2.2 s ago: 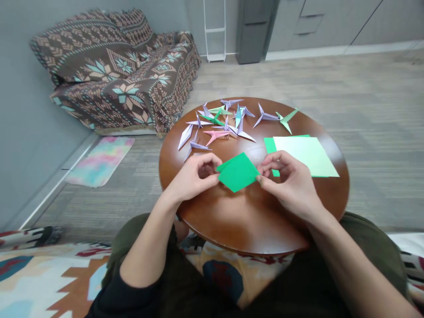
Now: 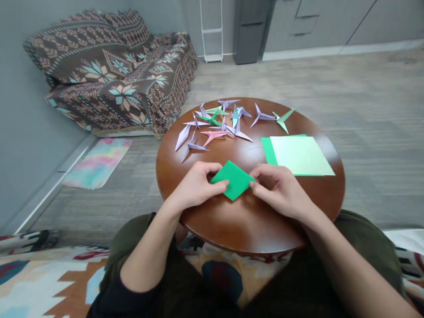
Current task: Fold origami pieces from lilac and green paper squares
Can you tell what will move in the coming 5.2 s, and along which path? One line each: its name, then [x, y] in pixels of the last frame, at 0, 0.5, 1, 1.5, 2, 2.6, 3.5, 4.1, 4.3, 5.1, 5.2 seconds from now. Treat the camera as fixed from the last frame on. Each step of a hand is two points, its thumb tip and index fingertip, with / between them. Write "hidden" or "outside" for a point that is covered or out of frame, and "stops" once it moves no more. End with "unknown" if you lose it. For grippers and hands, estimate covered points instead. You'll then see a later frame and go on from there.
green origami paper: [232, 180] [236, 183] [231, 180] [235, 180] [244, 173] [241, 164] [241, 169] [243, 166] [244, 170] [235, 178] [236, 177]
left hand: [228, 186]/[230, 186] [230, 189]/[230, 191] [226, 184]/[226, 185] [230, 185]/[229, 187] [220, 181]/[220, 180] [244, 170]/[239, 179] [245, 179]/[235, 175] [244, 179]/[232, 176] [244, 183]/[235, 146] [242, 172]/[241, 171] [242, 170]/[240, 170]
right hand: [249, 185]/[249, 188] [247, 187]/[250, 193] [252, 182]/[252, 178] [246, 186]/[248, 192] [257, 174]/[261, 181] [234, 187]/[242, 165] [237, 192]/[240, 172] [241, 182]/[244, 177] [247, 176]/[243, 180] [243, 181]/[238, 178] [243, 177]/[243, 169]

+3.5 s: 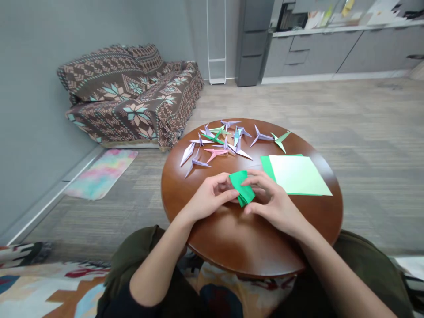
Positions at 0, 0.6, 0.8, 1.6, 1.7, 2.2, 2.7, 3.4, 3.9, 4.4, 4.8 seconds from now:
green origami paper: [242, 187] [244, 184] [245, 188] [237, 195] stops
left hand: [246, 197]/[237, 192] [245, 197]/[234, 193] [245, 201]/[237, 165] [244, 190]/[242, 188] [244, 188]/[242, 187] [242, 183]/[233, 181] [243, 185]/[233, 179] [238, 181]/[233, 183] [233, 177]/[233, 183] [235, 183]/[232, 183] [234, 183]/[231, 185]
right hand: [239, 209]/[242, 189] [243, 199]/[245, 194] [249, 193]/[245, 197] [245, 198]/[240, 195] [245, 195]/[244, 187] [248, 188]/[251, 189] [248, 187]/[251, 190] [247, 189]/[251, 192] stops

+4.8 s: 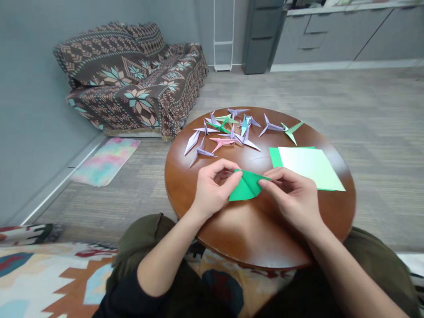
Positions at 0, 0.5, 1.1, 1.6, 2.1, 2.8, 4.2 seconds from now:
green origami paper: [246, 185] [262, 194] [257, 189] [251, 186] [248, 185] [248, 176] [253, 186]
left hand: [244, 173]/[240, 175] [252, 185]/[252, 188] [249, 182]/[248, 185] [247, 181]/[246, 185] [245, 180]/[243, 181] [251, 174]/[242, 155] [252, 175]/[250, 177]
right hand: [260, 181]/[263, 187] [257, 188]/[261, 184] [259, 187]/[271, 175] [262, 185]/[271, 173] [257, 185]/[259, 187] [263, 185]/[269, 164] [263, 176]/[264, 181]

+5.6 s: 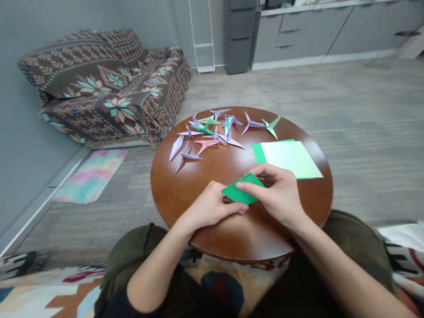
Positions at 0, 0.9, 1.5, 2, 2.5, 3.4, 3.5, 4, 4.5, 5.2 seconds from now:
green origami paper: [244, 189] [243, 195] [238, 187] [236, 187] [235, 190] [237, 186] [236, 184] [237, 187] [226, 180] [226, 179]
left hand: [249, 210]/[238, 216] [245, 193]/[244, 199] [241, 187]/[242, 178] [241, 187]/[239, 181] [239, 188]/[238, 183] [233, 188]/[231, 171] [234, 189]/[233, 171] [235, 193]/[233, 175] [225, 186]/[222, 168] [226, 182]/[220, 167]
right hand: [235, 186]/[247, 183] [240, 182]/[243, 189] [244, 178]/[246, 173] [245, 179]/[245, 183] [243, 184]/[244, 187] [244, 190]/[245, 194] [243, 190]/[246, 195] [238, 191]/[250, 198] [248, 186]/[248, 184] [251, 185]/[251, 189]

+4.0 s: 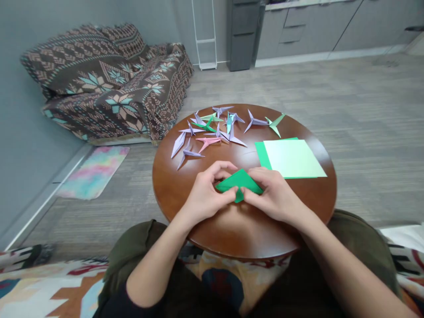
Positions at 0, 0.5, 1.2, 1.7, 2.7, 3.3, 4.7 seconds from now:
green origami paper: [239, 185] [228, 178] [228, 177] [231, 179] [247, 173] [246, 187] [237, 183]
left hand: [237, 190]/[236, 172] [227, 183]/[225, 166] [228, 180]/[222, 164] [233, 187]/[232, 168] [210, 173]/[207, 160] [233, 192]/[233, 194] [233, 187]/[228, 188]
right hand: [240, 189]/[252, 196] [251, 184]/[250, 182] [254, 183]/[254, 187] [240, 186]/[241, 190] [255, 178]/[258, 183] [241, 193]/[246, 196] [246, 184]/[247, 189]

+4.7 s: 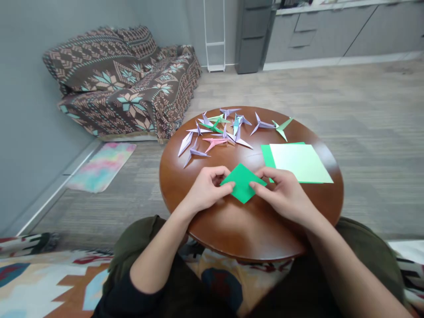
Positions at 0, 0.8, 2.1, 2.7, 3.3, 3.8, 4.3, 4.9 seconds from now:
green origami paper: [242, 183] [241, 174] [232, 171] [232, 166] [238, 169] [243, 194] [245, 179] [235, 184]
left hand: [238, 186]/[233, 188] [234, 169]/[229, 172] [212, 163]/[224, 151] [205, 152]/[220, 151] [224, 161]/[225, 151] [246, 174]/[255, 171] [251, 195]/[249, 177] [243, 209]/[238, 194]
right hand: [252, 185]/[252, 189] [252, 177]/[250, 184] [255, 172]/[269, 176] [254, 180]/[253, 153] [261, 169]/[271, 157] [251, 170]/[259, 157] unknown

